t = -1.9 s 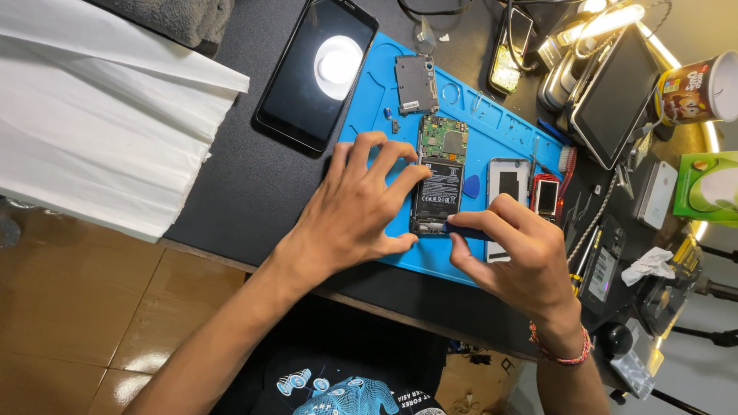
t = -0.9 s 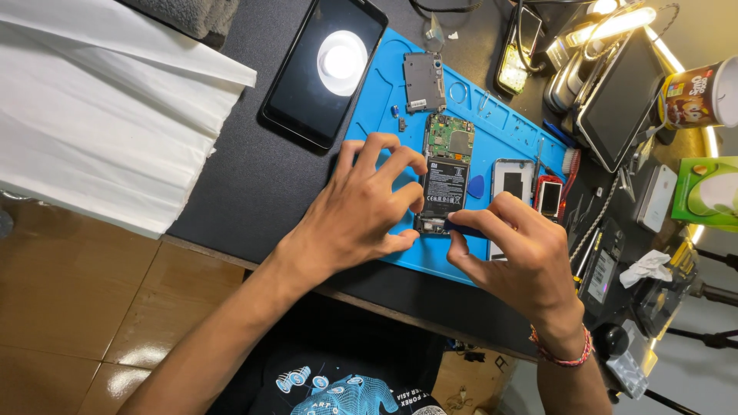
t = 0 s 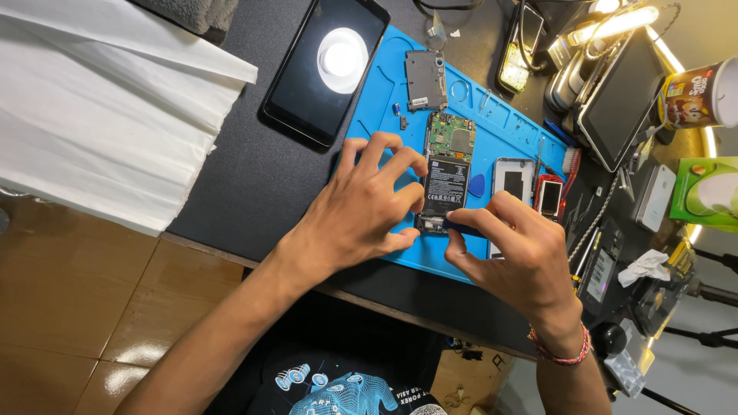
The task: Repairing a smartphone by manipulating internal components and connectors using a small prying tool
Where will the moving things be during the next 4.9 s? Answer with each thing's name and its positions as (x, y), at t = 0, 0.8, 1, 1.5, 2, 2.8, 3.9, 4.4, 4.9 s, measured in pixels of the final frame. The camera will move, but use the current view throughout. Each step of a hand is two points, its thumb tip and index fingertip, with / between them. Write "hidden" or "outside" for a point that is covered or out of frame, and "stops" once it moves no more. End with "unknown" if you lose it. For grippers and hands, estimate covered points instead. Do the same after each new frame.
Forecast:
blue-handled prying screwdriver: (462, 227) (456, 222) (448, 220) (443, 228) (443, 230) hidden hidden hidden hidden
opened smartphone with exposed battery and circuit board: (446, 174) (447, 176) (445, 178) (441, 187) (440, 192) (451, 189) (468, 190) stops
left hand: (409, 233)/(402, 206) (410, 235)/(412, 200) (409, 233)/(416, 188) (404, 234)/(417, 175) (397, 233)/(419, 180) (407, 240)/(429, 184) (426, 251)/(433, 192) (421, 252)/(430, 194) (419, 251)/(433, 197)
right hand: (453, 223)/(453, 218) (444, 233)/(462, 215) (446, 226)/(471, 219) (444, 233)/(463, 225) (452, 239)/(454, 225) (442, 226)/(448, 223) (443, 238)/(445, 228) (451, 237)/(444, 210) (464, 241)/(454, 215)

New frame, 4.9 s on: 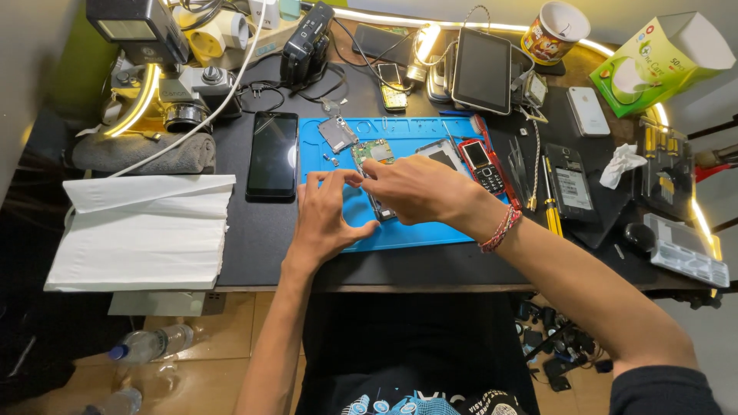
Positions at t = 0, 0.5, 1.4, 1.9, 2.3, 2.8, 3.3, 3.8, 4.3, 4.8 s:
left hand: (375, 225)/(359, 185) (376, 224)/(361, 185) (384, 203)/(378, 198) (389, 204)/(374, 208) (386, 218)/(381, 195) (390, 218)/(367, 207) (390, 224)/(367, 210) (388, 227)/(375, 212) (389, 230)/(377, 208) (383, 231)/(381, 198)
right hand: (391, 198)/(375, 186) (391, 205)/(375, 190) (396, 192)/(387, 187) (386, 204)/(373, 189) (379, 202)/(380, 189) (381, 205)/(370, 191) (378, 208)/(376, 200) (384, 206)/(379, 191) stops

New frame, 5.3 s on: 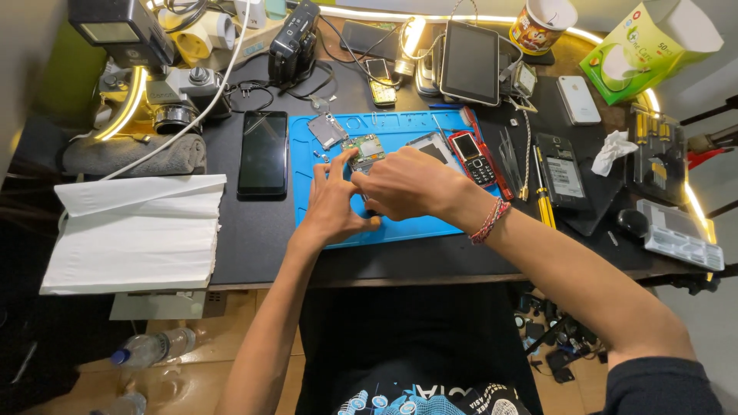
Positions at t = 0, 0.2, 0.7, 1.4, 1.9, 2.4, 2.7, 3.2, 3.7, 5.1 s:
blue-handled prying screwdriver: hidden hidden hidden hidden hidden (399, 202) (447, 158) (456, 118) stops
opened smartphone with exposed battery and circuit board: (368, 167) (369, 170) (368, 166) (371, 167) (371, 169) (373, 172) (377, 173) (379, 178) stops
left hand: (375, 225)/(372, 200) (377, 227)/(372, 195) (376, 224)/(368, 193) (377, 226)/(372, 193) (381, 225)/(374, 202) (379, 223)/(381, 198) (385, 211)/(389, 199) (402, 137)/(405, 131) (399, 134)/(406, 125) (414, 122)/(417, 120)
right hand: (370, 202)/(372, 187) (378, 193)/(363, 184) (374, 204)/(369, 191) (378, 205)/(375, 194) (374, 207)/(378, 201) (398, 201)/(381, 202) (435, 157)/(414, 149) (446, 122)/(443, 110) (455, 116)/(450, 108) (448, 120)/(443, 113)

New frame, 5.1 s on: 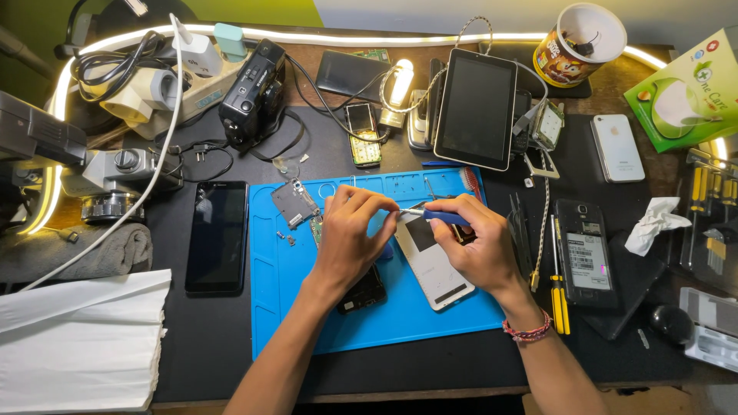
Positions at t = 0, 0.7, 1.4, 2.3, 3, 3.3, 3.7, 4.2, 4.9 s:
blue-handled prying screwdriver: (441, 216) (442, 217) (441, 219) (451, 226) (437, 237) (408, 266) (389, 289) (381, 290) (381, 296)
left hand: (392, 210)/(395, 210) (393, 213)/(394, 211) (393, 213)/(392, 215) (401, 219)/(401, 221) (339, 248)/(335, 215) (354, 301)/(326, 233) (362, 300)/(331, 229) (359, 298)/(330, 235) (360, 299)/(335, 243)
right hand: (433, 218)/(426, 208) (432, 219)/(427, 209) (432, 221)/(425, 213) (439, 222)/(429, 218) (426, 240)/(421, 228) (401, 270)/(392, 263) (389, 292)/(379, 292) (378, 293)/(373, 293) (379, 298)/(376, 298)

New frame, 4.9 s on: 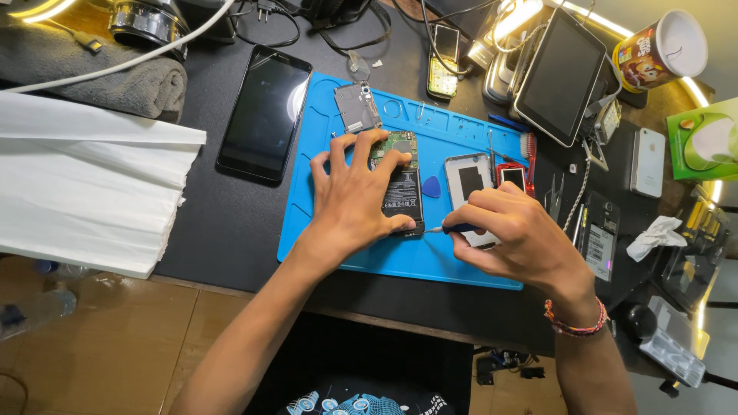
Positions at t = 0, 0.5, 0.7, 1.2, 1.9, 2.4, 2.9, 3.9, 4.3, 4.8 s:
blue-handled prying screwdriver: (455, 228) (457, 226) (455, 228) (451, 228) (451, 227) (451, 228) (453, 227) (454, 226) (466, 211) (480, 206)
left hand: (410, 230)/(405, 165) (413, 233)/(401, 159) (413, 233)/(402, 157) (413, 233)/(402, 158) (412, 233)/(401, 158) (412, 233)/(401, 158) (413, 235)/(401, 157) (412, 233)/(402, 159) (417, 229)/(421, 196) (429, 199)/(428, 198)
right hand: (451, 229)/(450, 228) (453, 227)/(452, 229) (451, 229)/(450, 231) (443, 229)/(451, 230) (442, 230)/(450, 231) (441, 230)/(452, 232) (441, 227)/(451, 229) (443, 226)/(448, 225) (456, 214)/(452, 207) (469, 206)/(468, 200)

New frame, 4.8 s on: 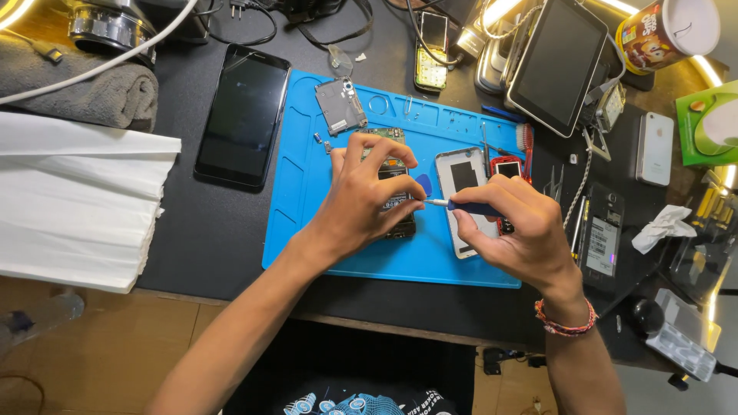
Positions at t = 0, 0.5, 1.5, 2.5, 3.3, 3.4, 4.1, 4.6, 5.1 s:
blue-handled prying screwdriver: (467, 206) (471, 206) (471, 207) (449, 229) (442, 228) (441, 227) (435, 230) (414, 237) (407, 244)
left hand: (416, 199)/(413, 199) (428, 200)/(420, 197) (431, 204)/(424, 197) (402, 229)/(411, 162) (400, 229)/(406, 167) (400, 230)/(406, 166) (400, 229)/(405, 167) stops
right hand: (455, 207)/(454, 201) (459, 204)/(459, 198) (460, 209)/(459, 201) (435, 230)/(436, 228) (429, 230)/(431, 225) (430, 227)/(430, 225) (427, 233)/(432, 231) (413, 238)/(442, 234) (422, 237)/(429, 241)

